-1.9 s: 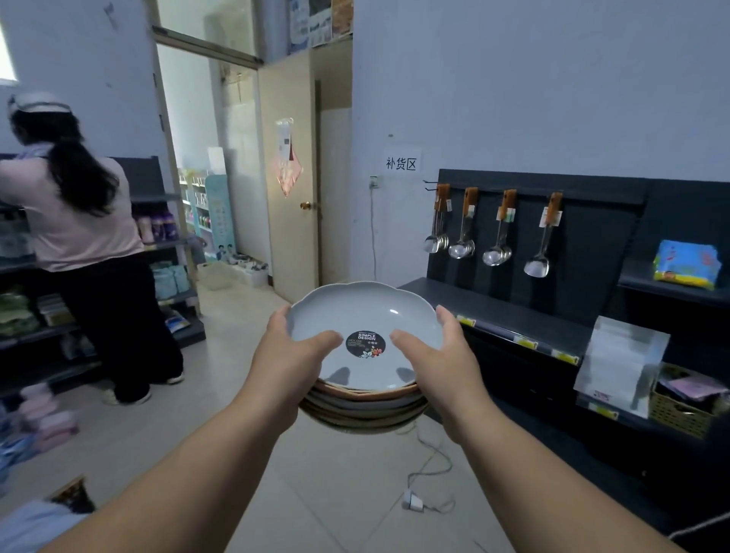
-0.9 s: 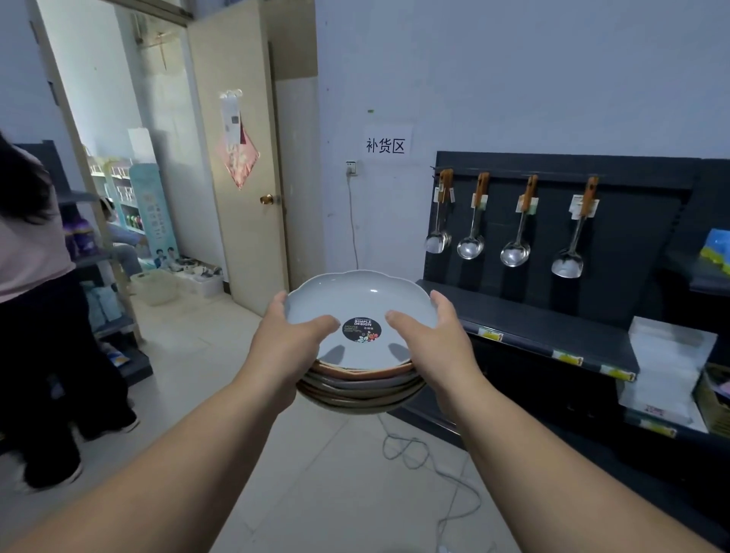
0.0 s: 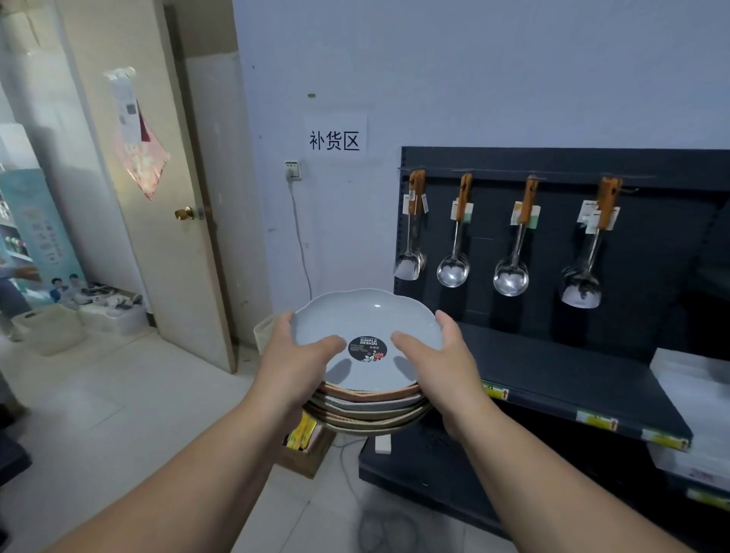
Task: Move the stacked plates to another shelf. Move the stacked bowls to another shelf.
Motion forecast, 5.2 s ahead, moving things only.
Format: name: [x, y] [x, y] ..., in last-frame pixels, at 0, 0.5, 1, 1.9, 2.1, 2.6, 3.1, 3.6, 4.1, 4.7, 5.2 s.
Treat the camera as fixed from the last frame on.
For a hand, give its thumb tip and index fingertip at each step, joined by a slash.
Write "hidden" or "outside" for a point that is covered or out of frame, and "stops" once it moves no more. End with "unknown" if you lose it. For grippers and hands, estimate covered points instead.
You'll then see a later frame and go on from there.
stack of pale blue plates with black sticker: [366, 357] [307, 279] [380, 272] [461, 300] [469, 304] [475, 315] [477, 316] [477, 309] [457, 280] [457, 280] hidden
left hand: [338, 338]/[304, 308] [312, 280]/[296, 260] [380, 279]/[360, 265] [458, 320]/[443, 304] [466, 324]/[450, 307] [472, 334]/[454, 316] [475, 334]/[455, 316] [477, 326]/[462, 309] [474, 298]/[469, 284] [503, 283]/[511, 257] [727, 434]/outside
right hand: [398, 328]/[432, 303] [348, 278]/[385, 268] [405, 281]/[424, 272] [483, 320]/[500, 315] [491, 325]/[508, 319] [494, 335]/[511, 328] [488, 336]/[511, 327] [487, 329]/[509, 320] [486, 297]/[509, 289] [509, 279]/[549, 276] outside

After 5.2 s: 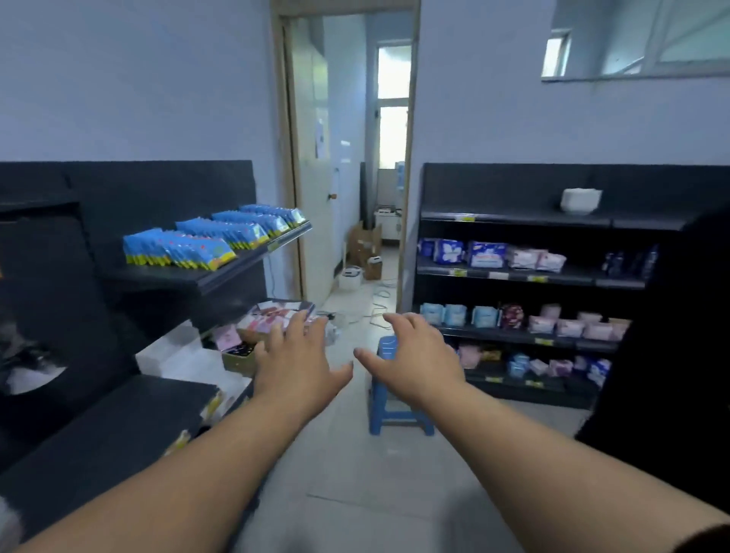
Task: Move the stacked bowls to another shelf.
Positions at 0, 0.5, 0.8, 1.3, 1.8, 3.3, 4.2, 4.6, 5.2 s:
left hand: [356, 355]/[325, 310] [610, 340]/[573, 294] [598, 321]/[568, 283] [572, 280]/[556, 254] [610, 272]/[598, 248] [602, 235]/[599, 224] [648, 222]/[636, 212] [626, 211]/[615, 201] [591, 196]/[582, 188]
right hand: [356, 343]/[384, 307] [614, 325]/[635, 301] [604, 315]/[629, 298] [578, 274]/[604, 265] [616, 264]/[637, 257] [624, 241]/[640, 238] [664, 222]/[672, 217] [641, 213]/[648, 209] [606, 198]/[611, 194]

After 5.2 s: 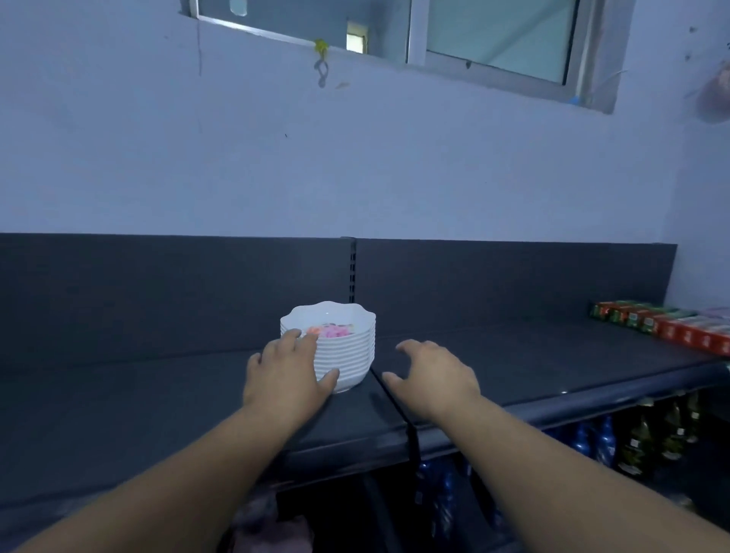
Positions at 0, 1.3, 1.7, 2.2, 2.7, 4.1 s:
stack of white floral scalloped bowls: [332, 345] [331, 345] [331, 345] [331, 345] [327, 330] [405, 447]
left hand: [337, 362]/[315, 323] [314, 316]/[292, 308] [307, 304]/[288, 309] [313, 316]/[290, 307] [309, 308]/[285, 291] [400, 420]/[307, 390]
right hand: [384, 367]/[398, 339] [354, 315]/[353, 320] [361, 305]/[353, 315] [356, 311]/[354, 307] [355, 302]/[361, 282] [426, 380]/[402, 352]

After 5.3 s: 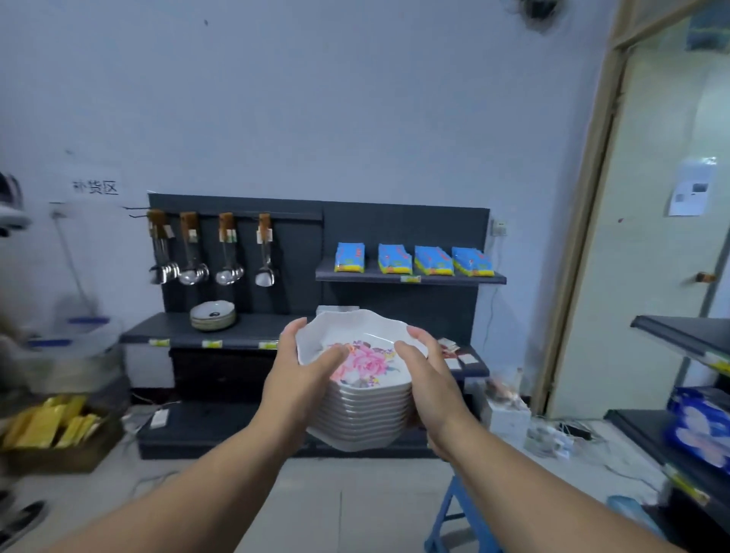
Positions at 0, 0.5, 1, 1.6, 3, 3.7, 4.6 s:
stack of white floral scalloped bowls: [362, 379] [306, 349] [248, 346] [155, 319] [141, 270] [150, 273] [143, 292]
left hand: [348, 349]/[318, 317] [295, 327]/[256, 306] [235, 326]/[201, 310] [138, 303]/[109, 288] [133, 260]/[120, 255] [143, 268]/[133, 263] [139, 290]/[135, 285]
right hand: [395, 342]/[399, 326] [332, 316]/[328, 304] [272, 313]/[269, 304] [179, 293]/[184, 285] [158, 260]/[161, 256] [161, 264]/[166, 262] [157, 291]/[162, 285]

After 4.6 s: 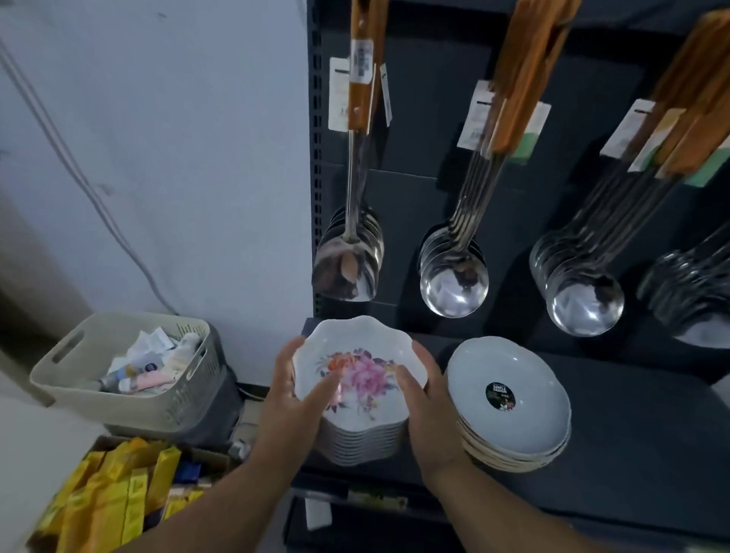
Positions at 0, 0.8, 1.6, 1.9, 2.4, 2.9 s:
stack of white floral scalloped bowls: [359, 388] [354, 388] [357, 381] [356, 375] [354, 374] [358, 379]
left hand: [340, 371]/[311, 337] [340, 383]/[325, 350] [347, 375]/[321, 339] [346, 369]/[320, 332] [343, 380]/[313, 348] [364, 385]/[339, 336]
right hand: [397, 368]/[405, 342] [363, 392]/[392, 359] [354, 396]/[399, 357] [350, 388]/[397, 352] [358, 390]/[400, 358] [388, 388]/[413, 362]

